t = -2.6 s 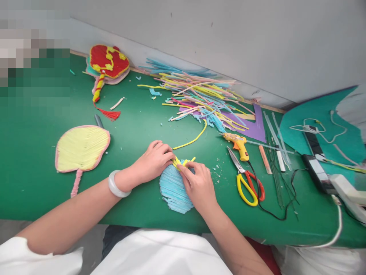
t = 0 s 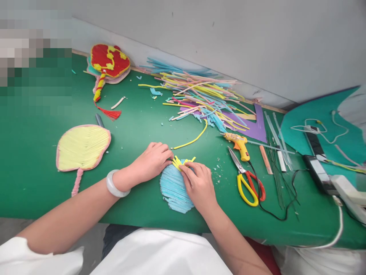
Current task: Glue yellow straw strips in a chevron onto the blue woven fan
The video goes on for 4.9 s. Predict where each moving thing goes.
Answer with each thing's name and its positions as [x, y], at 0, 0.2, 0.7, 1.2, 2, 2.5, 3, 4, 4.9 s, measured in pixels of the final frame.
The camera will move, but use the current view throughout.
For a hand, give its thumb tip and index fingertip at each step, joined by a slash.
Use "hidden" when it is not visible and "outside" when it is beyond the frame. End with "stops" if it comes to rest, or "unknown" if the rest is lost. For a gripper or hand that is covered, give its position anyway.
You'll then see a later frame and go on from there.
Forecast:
right hand: [183, 172]/[180, 167] [183, 172]/[180, 168] [183, 172]/[180, 168] [181, 172]/[178, 169] [182, 173]/[177, 169] [181, 172]/[177, 169] [182, 172]/[177, 169] [182, 172]/[177, 169] [240, 149]/[243, 153]

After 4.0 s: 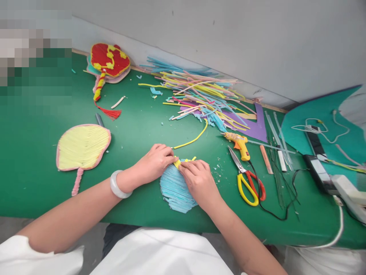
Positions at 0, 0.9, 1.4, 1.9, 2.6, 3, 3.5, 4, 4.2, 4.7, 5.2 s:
yellow hot glue gun: [239, 143] [240, 142] [252, 151] [215, 165] [202, 170] [196, 171] [197, 171] [198, 172] [198, 172] [202, 172] [215, 167]
right hand: [182, 172]/[177, 169] [240, 149]/[243, 152] [238, 165]/[237, 159] [208, 172]/[204, 175] [196, 176]/[196, 177] [193, 178]/[193, 180] [193, 178]/[194, 179] [194, 178]/[196, 181] [195, 178]/[197, 182] [198, 179]/[199, 179] [207, 172]/[206, 171]

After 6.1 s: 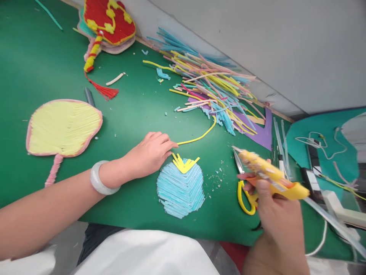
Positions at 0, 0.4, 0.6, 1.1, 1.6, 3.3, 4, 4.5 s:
yellow hot glue gun: [270, 175] [221, 177] [219, 176] [217, 176] [219, 174] [258, 152] stops
left hand: [170, 151]/[176, 149] [170, 151]/[175, 149] [171, 152]/[176, 149] [171, 152]/[176, 149] [171, 152]/[176, 149] [165, 158]/[174, 153] [194, 197]/[193, 182] [189, 193]/[189, 182]
right hand: [253, 177]/[243, 179] [212, 180]/[209, 185] [211, 180]/[208, 186] [210, 179]/[209, 189] [212, 177]/[212, 189] [265, 147]/[263, 161] [201, 159]/[191, 155] [197, 160]/[187, 158]

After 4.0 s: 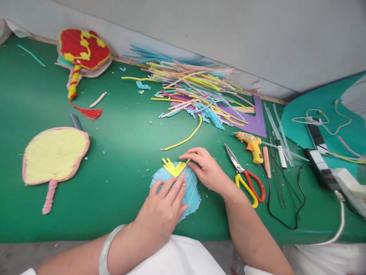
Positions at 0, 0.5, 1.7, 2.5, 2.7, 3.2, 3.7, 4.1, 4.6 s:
long yellow strip: [188, 138] [188, 138] [187, 139] [189, 191] [183, 201] [181, 198] [181, 192] stops
left hand: [186, 201]/[185, 185] [181, 197]/[181, 186] [177, 213]/[182, 207] [166, 220]/[172, 214] [160, 209]/[162, 202] [156, 196]/[155, 183] [164, 204]/[169, 190] [168, 203]/[169, 183] [170, 204]/[168, 182]
right hand: [190, 161]/[179, 158] [187, 162]/[176, 162] [192, 139]/[188, 136] [190, 191]/[186, 191] [186, 204]/[181, 205] [180, 201]/[177, 202] [180, 190]/[179, 191] stops

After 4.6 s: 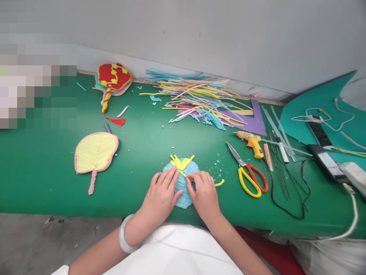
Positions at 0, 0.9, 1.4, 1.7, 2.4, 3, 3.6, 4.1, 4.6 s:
long yellow strip: [190, 180] [191, 175] [190, 174] [190, 172] [192, 169] [192, 164] [192, 156] [196, 166] [197, 165]
right hand: [189, 178]/[188, 180] [189, 174]/[186, 175] [189, 173]/[187, 174] [190, 171]/[187, 173] [191, 171]/[184, 172] [190, 169]/[184, 172] [187, 167]/[182, 172] [196, 166]/[195, 162] [200, 158]/[202, 165]

